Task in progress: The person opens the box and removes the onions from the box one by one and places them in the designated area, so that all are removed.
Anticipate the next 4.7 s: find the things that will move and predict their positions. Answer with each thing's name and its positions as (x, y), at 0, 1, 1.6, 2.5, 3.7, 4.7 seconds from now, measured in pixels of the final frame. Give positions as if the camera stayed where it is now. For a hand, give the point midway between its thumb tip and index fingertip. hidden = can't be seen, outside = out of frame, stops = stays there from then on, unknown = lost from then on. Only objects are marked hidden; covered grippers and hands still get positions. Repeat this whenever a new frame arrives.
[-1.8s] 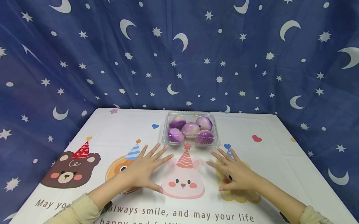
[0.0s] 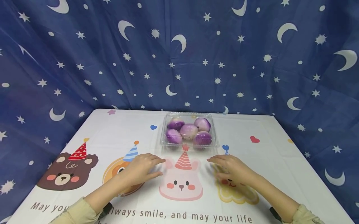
left hand: (164, 166) (153, 142) (152, 138) (158, 138) (160, 139) (162, 140)
right hand: (210, 168) (200, 153) (188, 144) (169, 138) (161, 143) (167, 140)

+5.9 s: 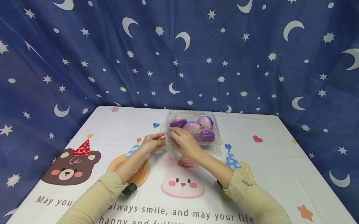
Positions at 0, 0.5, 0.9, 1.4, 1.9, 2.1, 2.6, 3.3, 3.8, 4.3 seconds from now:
left hand: (164, 138) (165, 138) (165, 142) (166, 145) (173, 147) (180, 147) (196, 147) (204, 143) stops
right hand: (169, 137) (178, 137) (193, 137) (214, 140) (218, 142) (218, 143) (218, 144) (221, 141) (218, 139) (218, 138)

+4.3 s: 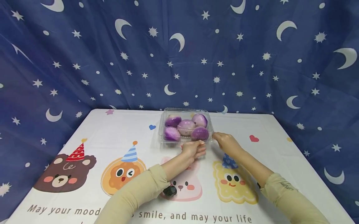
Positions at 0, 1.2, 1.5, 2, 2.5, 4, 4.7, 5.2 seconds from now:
left hand: (202, 142) (212, 141) (212, 142) (208, 144) (207, 144) (193, 144) (164, 129) (166, 131)
right hand: (214, 139) (214, 139) (216, 134) (213, 134) (211, 131) (213, 122) stops

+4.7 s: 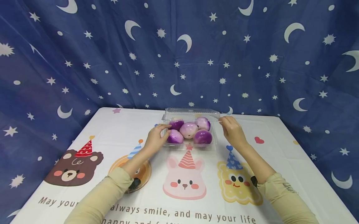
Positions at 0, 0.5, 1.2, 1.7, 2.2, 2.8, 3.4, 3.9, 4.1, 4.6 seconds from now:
clear plastic clamshell box: (190, 129) (189, 129) (189, 128) (190, 127) (190, 128) (192, 134) (194, 137) stops
right hand: (220, 121) (219, 121) (218, 113) (216, 111) (216, 107) (215, 111) (215, 118) (213, 119) (213, 119) (216, 118)

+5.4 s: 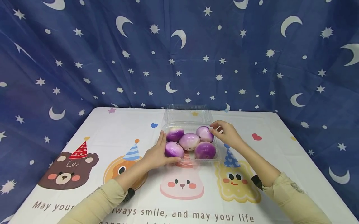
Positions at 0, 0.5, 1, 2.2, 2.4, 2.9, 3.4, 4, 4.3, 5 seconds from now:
purple and white onion: (205, 151) (205, 151) (205, 151) (204, 151) (204, 152) (205, 150) (206, 149) (207, 147) (209, 142) (214, 135)
right hand: (210, 129) (206, 139) (205, 143) (199, 148) (199, 148) (201, 144) (203, 141) (206, 140) (209, 138) (216, 134)

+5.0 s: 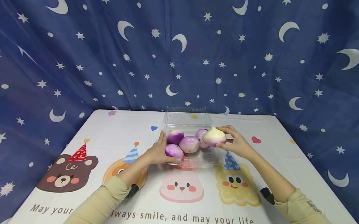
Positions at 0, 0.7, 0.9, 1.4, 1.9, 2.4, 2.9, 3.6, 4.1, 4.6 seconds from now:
purple and white onion: (214, 138) (221, 132) (222, 130) (224, 126) (223, 128) (222, 129) (222, 131) stops
right hand: (216, 136) (223, 133) (223, 130) (224, 126) (221, 126) (222, 129) (222, 129) (221, 129) (220, 127) (218, 122)

